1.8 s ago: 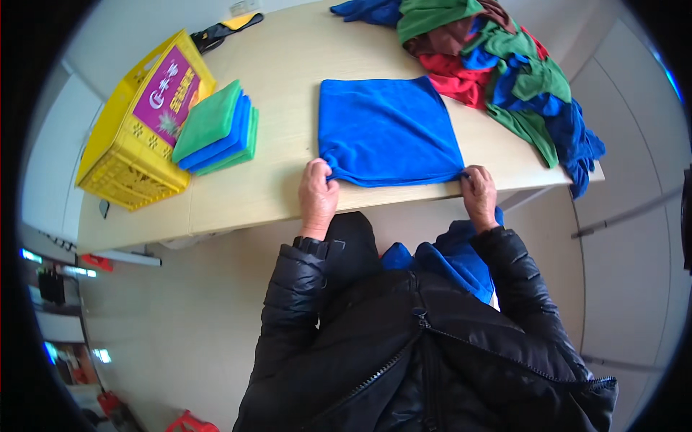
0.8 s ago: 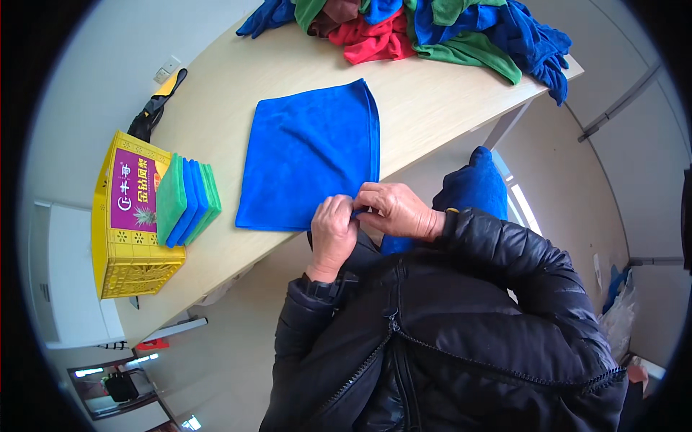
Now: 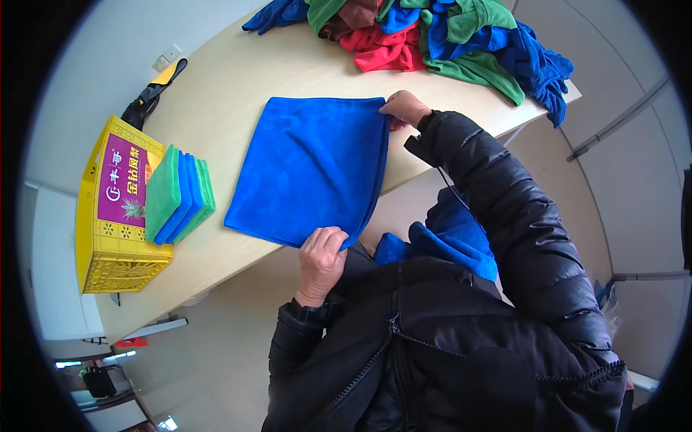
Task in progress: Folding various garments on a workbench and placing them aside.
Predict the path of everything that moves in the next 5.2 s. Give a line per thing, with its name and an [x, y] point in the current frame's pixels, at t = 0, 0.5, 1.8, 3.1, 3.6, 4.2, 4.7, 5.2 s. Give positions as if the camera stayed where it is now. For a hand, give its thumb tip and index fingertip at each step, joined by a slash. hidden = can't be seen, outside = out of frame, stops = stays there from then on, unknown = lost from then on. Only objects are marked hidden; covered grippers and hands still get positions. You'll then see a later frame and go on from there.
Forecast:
blue microfiber towel: [311, 167] [309, 164] [284, 172] [320, 193] [356, 196] [354, 215] [332, 202] [335, 124]
left hand: [341, 246]/[345, 236] [324, 247]/[322, 241] [168, 204]/[166, 200] [322, 167]/[323, 160] [365, 184]/[377, 173] [366, 175]/[360, 179] [247, 161]/[255, 160] [149, 178]/[149, 168]
right hand: [376, 110]/[383, 117] [381, 105]/[380, 106] [407, 72]/[394, 66] [363, 145]/[353, 138] [394, 145]/[391, 142] [391, 174]/[386, 164] [416, 98]/[408, 85] [505, 12]/outside

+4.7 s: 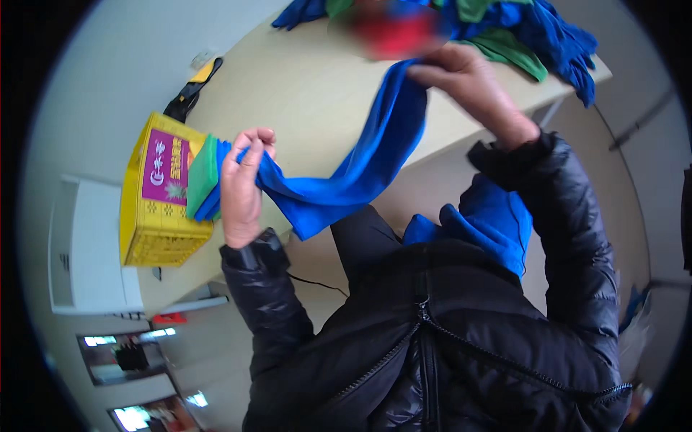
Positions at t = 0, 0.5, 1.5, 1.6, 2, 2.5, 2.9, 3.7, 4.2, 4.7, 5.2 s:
blue microfiber towel: [351, 178] [344, 106] [341, 117] [349, 131] [355, 138] stops
left hand: [262, 139]/[270, 139] [183, 156]/[184, 149] [286, 196]/[285, 190] [301, 210]/[301, 202] [304, 205]/[302, 201] [335, 118]/[323, 100] unknown
right hand: [406, 73]/[401, 62] outside [426, 105]/[421, 98] [439, 129]/[432, 123] [432, 144]/[429, 138] [366, 174]/[357, 147] [388, 158]/[385, 129] [387, 157]/[385, 129] [390, 154]/[386, 127] [357, 173]/[352, 147] [386, 124]/[385, 98]

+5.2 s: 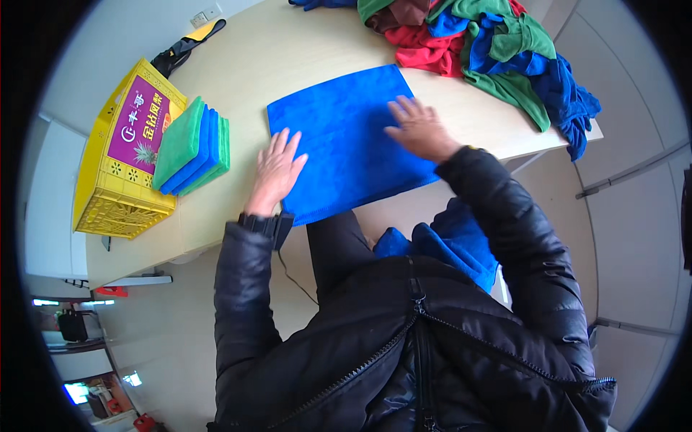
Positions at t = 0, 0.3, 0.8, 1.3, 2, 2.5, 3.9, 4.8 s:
left hand: [305, 161]/[297, 136] [308, 143]/[298, 120] [309, 119]/[297, 99] [307, 148]/[293, 120] [286, 224]/[288, 214] [269, 141]/[266, 146] [270, 171]/[264, 179] [277, 176]/[268, 184]
right hand: [389, 134]/[393, 108] [374, 128]/[375, 100] [350, 100]/[354, 79] [401, 118]/[404, 87] [431, 177]/[417, 159] [396, 102]/[401, 104] [418, 133]/[426, 131] [422, 135]/[430, 135]

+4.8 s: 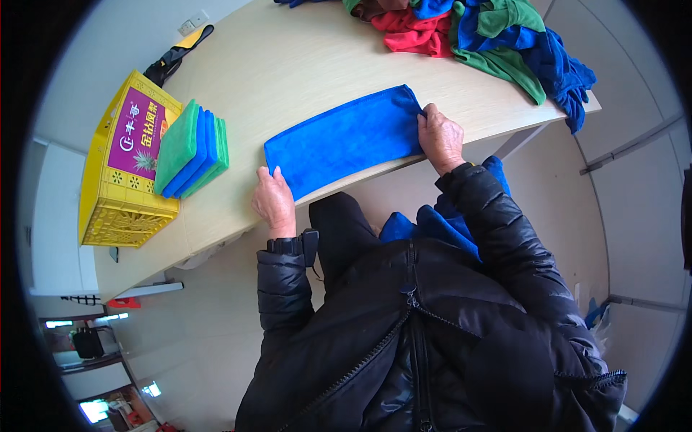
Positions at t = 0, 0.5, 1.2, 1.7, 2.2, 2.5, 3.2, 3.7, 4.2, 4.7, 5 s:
blue microfiber towel: [344, 140] [348, 139] [348, 139] [348, 139] [348, 139] [348, 139] [349, 141] [335, 146] [333, 144] [324, 122] [293, 51]
left hand: [277, 167]/[269, 175] [291, 162]/[278, 159] [288, 170]/[273, 155] [316, 151]/[303, 129] [353, 183]/[350, 159] [325, 196]/[324, 174] [283, 159]/[285, 154] [261, 157]/[261, 146] [262, 153]/[252, 147] [244, 128]/[236, 127] [193, 58]/[189, 52]
right hand: [420, 115]/[428, 115] [411, 118]/[413, 106] [415, 123]/[413, 102] [375, 128]/[375, 102] [360, 168]/[354, 139] [402, 173]/[392, 145] [348, 145]/[350, 117] [338, 149]/[337, 123] [389, 101]/[389, 88] [397, 56]/[396, 54] outside

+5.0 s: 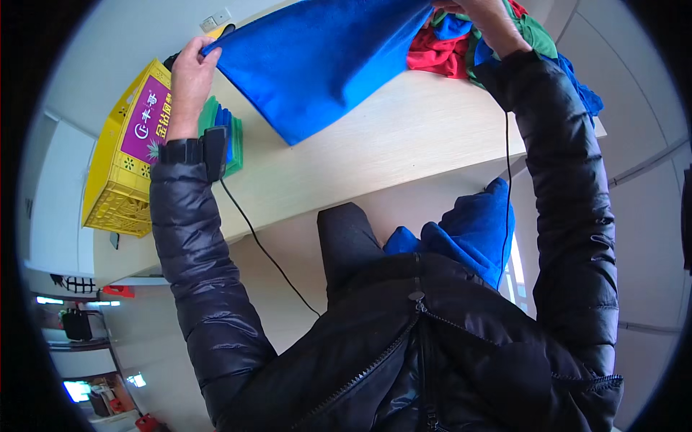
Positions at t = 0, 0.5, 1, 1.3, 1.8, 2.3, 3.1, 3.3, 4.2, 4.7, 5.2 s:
blue microfiber towel: [319, 59] [352, 140] [357, 158] [344, 159] [359, 151] [366, 162] [342, 147] [342, 145] [363, 155] [367, 141] [355, 125]
left hand: [220, 54]/[217, 47] [277, 198]/[276, 194] [283, 167]/[281, 167] [266, 122]/[260, 125] [372, 117]/[373, 111] [374, 128]/[376, 121] [307, 219]/[300, 214] [297, 222]/[290, 218] [341, 238]/[342, 232] [298, 210]/[286, 209] [241, 168]/[226, 170]
right hand: outside [450, 168]/[445, 165] [460, 167]/[456, 164] [430, 159]/[425, 152] [387, 126]/[383, 110] [390, 130]/[379, 114] [398, 88]/[392, 78] [417, 83]/[409, 73] [435, 88]/[429, 82] [473, 76]/[464, 67] [496, 55]/[486, 50]

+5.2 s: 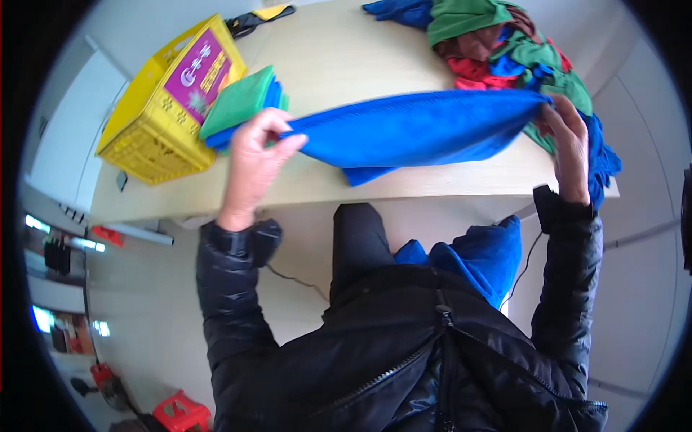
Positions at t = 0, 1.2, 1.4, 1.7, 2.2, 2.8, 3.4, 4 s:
blue microfiber towel: [416, 130] [403, 129] [397, 139] [412, 111] [392, 80] [432, 81] [416, 38] [406, 129]
left hand: [304, 135]/[289, 132] [311, 169]/[313, 165] [303, 182]/[306, 175] [267, 107]/[270, 100] [253, 35]/[256, 27] [229, 27]/[232, 23] [286, 15]/[284, 13] [399, 186]/[401, 168]
right hand: [550, 103]/[543, 96] [472, 166]/[468, 156] [460, 177]/[457, 168] [500, 109]/[497, 98] [546, 73]/[542, 72] [563, 63]/[560, 66] [515, 45]/[514, 46] [420, 178]/[419, 172]

